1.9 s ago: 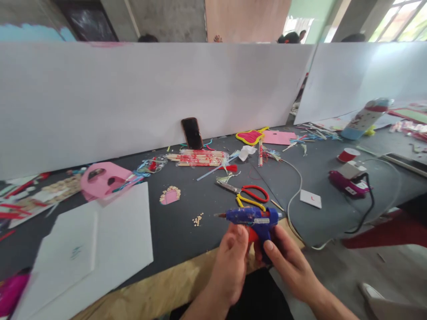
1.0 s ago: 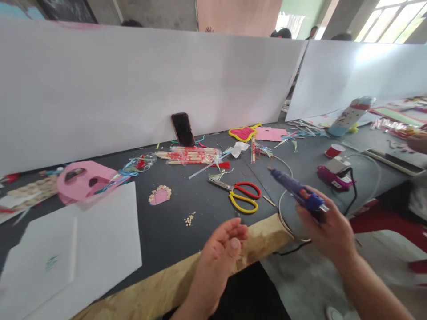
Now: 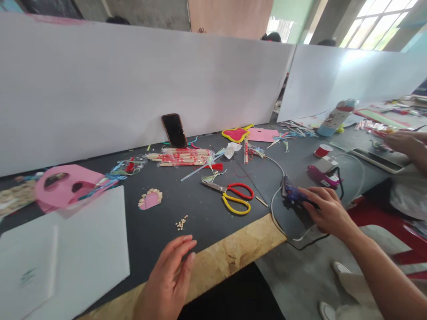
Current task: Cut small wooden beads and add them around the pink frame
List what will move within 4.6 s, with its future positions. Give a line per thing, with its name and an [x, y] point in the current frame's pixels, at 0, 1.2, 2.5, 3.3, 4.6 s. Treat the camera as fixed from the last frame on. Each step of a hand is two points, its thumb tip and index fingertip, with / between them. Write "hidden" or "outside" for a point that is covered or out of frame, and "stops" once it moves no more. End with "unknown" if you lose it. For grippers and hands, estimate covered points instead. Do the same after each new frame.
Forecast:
scissors with red and yellow handles: [224, 190] [224, 190] [209, 216] [235, 198] [229, 200]
short thin wooden stick: [262, 202] [195, 234] [186, 213] [156, 204] [166, 217]
left hand: [190, 257]/[194, 243] [188, 233]/[194, 233] [183, 211]/[185, 212] [151, 203]/[158, 204] [162, 216]/[167, 215]
right hand: [307, 201]/[299, 191] [214, 226]/[214, 222] [208, 251]/[206, 211] [226, 211]/[233, 194] [222, 213]/[227, 196]

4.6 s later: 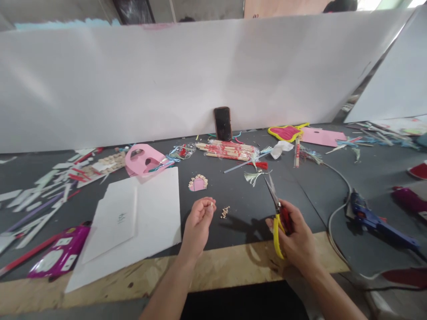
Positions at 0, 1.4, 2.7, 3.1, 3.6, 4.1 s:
scissors with red and yellow handles: [278, 206] [251, 194] [262, 187] [259, 188] [259, 189] [244, 201]
short thin wooden stick: [211, 205] [222, 189] hidden hidden hidden [224, 200]
left hand: [212, 204]/[215, 204] [223, 187]/[224, 188] [201, 194]/[206, 198] [205, 197]/[210, 200] [207, 196]/[211, 200] [226, 192]/[227, 195]
right hand: [269, 218]/[276, 201] [246, 206]/[250, 188] [255, 194]/[259, 181] [253, 196]/[256, 183] [253, 197]/[256, 183] [244, 211]/[243, 194]

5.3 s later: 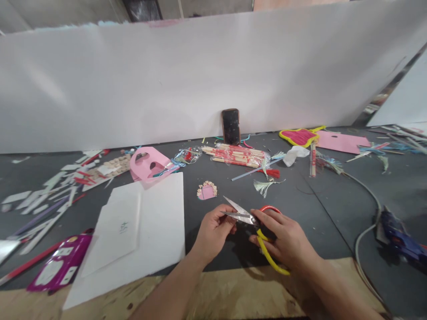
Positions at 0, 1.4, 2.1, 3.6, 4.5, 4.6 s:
scissors with red and yellow handles: [254, 221] [262, 235] [260, 231] [262, 234] stops
left hand: [238, 213]/[238, 219] [246, 230]/[247, 234] [243, 229]/[245, 230] [246, 229]/[248, 233] [242, 232]/[247, 233] [242, 233]/[248, 234]
right hand: [254, 234]/[252, 211] [259, 245]/[259, 223] [249, 252]/[254, 217] [254, 244]/[256, 220] [248, 253]/[257, 220] [251, 249]/[257, 220]

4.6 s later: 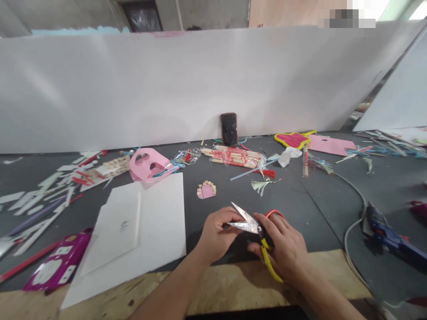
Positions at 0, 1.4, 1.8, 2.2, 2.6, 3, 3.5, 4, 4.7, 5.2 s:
scissors with red and yellow handles: [260, 230] [260, 229] [259, 229] [264, 225] [279, 213] [260, 225] [258, 227] [257, 226] [258, 231] [258, 231]
short thin wooden stick: hidden hidden hidden [237, 215] [235, 206] [238, 216] hidden hidden hidden hidden
left hand: [241, 226]/[247, 227] [243, 221]/[247, 224] [246, 223]/[248, 225] [236, 213]/[239, 215] [234, 205]/[236, 209] [240, 214]/[244, 216] [243, 218]/[246, 221] [244, 216]/[245, 221] [245, 221]/[247, 223] [245, 223]/[247, 226]
right hand: [250, 242]/[255, 216] [253, 237]/[254, 216] [254, 236]/[255, 219] [260, 230]/[261, 209] [276, 228]/[276, 208] [260, 239]/[259, 218] [255, 240]/[255, 217] [255, 238]/[254, 217] [254, 248]/[253, 220] [253, 248]/[253, 220]

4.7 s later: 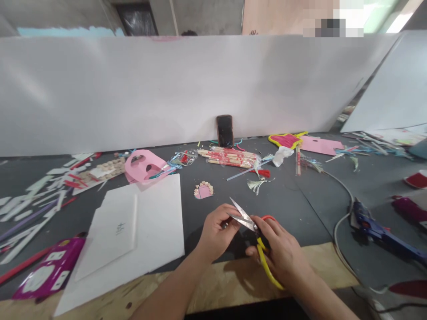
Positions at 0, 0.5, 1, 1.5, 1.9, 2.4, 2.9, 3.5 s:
scissors with red and yellow handles: [254, 228] [254, 228] [255, 226] [253, 230] [251, 229] [255, 218] [248, 222] [249, 222]
left hand: [241, 218]/[244, 220] [241, 220]/[244, 223] [244, 219]/[244, 220] [238, 221]/[242, 223] [236, 219]/[240, 222] [240, 217]/[241, 209] [234, 215]/[239, 220] [235, 214]/[238, 218]
right hand: [251, 244]/[250, 217] [250, 244]/[250, 217] [251, 237]/[250, 216] [249, 242]/[250, 220] [249, 239]/[249, 219] [256, 231]/[256, 205] [267, 194]/[259, 189] [255, 194]/[247, 189]

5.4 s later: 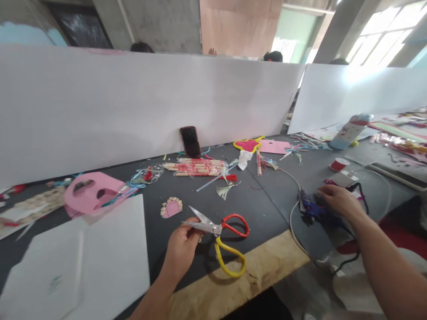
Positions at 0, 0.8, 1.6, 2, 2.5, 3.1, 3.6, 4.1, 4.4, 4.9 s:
scissors with red and yellow handles: [217, 230] [217, 226] [227, 194] [214, 206] [209, 217] [209, 218] stops
left hand: [204, 226]/[207, 230] [200, 224]/[205, 224] [171, 210]/[177, 222] [189, 213]/[188, 201] [193, 215]/[194, 216] [192, 216]/[195, 218] stops

